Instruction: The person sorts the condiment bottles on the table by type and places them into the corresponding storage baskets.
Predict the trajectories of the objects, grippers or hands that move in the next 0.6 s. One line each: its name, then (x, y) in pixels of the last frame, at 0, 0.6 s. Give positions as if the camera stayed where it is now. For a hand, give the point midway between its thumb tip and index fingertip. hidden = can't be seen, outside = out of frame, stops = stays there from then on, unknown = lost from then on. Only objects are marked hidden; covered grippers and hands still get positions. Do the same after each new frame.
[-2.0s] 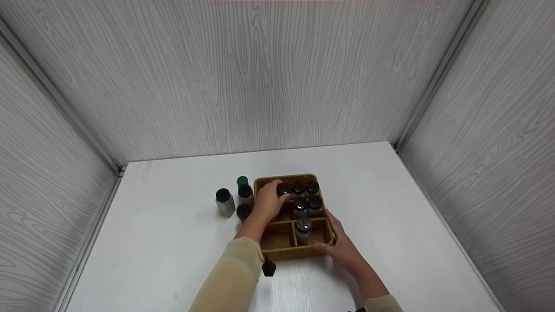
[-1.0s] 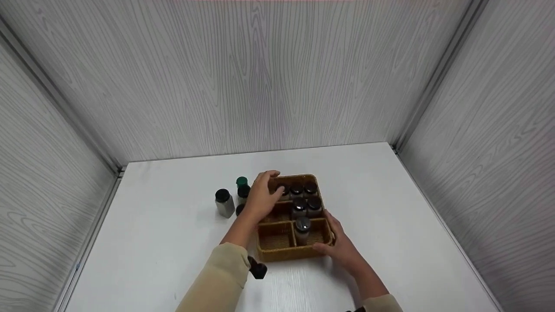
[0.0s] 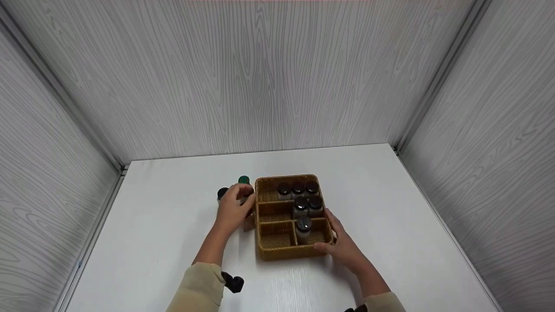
left hand: (251, 188) (244, 199)

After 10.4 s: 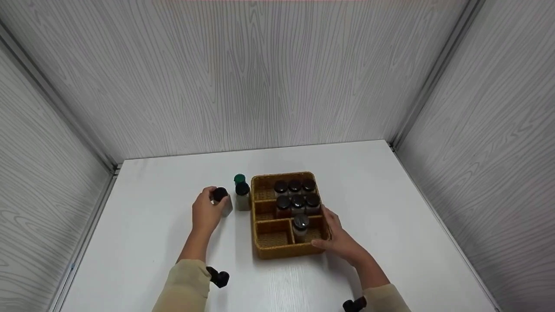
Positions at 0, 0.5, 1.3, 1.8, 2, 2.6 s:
black-capped gray spice bottle: (223, 201) (224, 205) (235, 203) (248, 195) (251, 191) (262, 187)
left hand: (217, 188) (219, 191) (233, 190) (246, 182) (249, 178) (261, 176)

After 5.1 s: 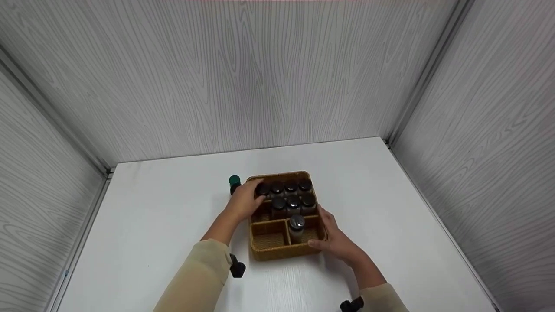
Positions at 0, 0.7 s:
left hand: (261, 183) (244, 176)

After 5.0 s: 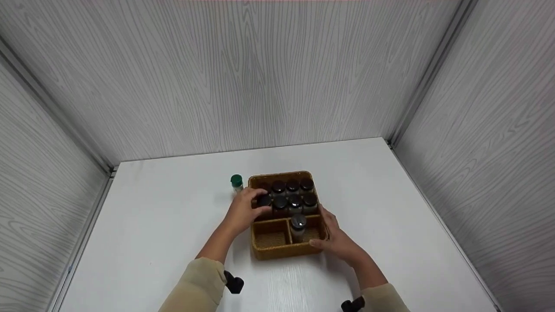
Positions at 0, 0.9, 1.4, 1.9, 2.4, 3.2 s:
left hand: (266, 196) (267, 197) (267, 198) (266, 198) (252, 186) (231, 172)

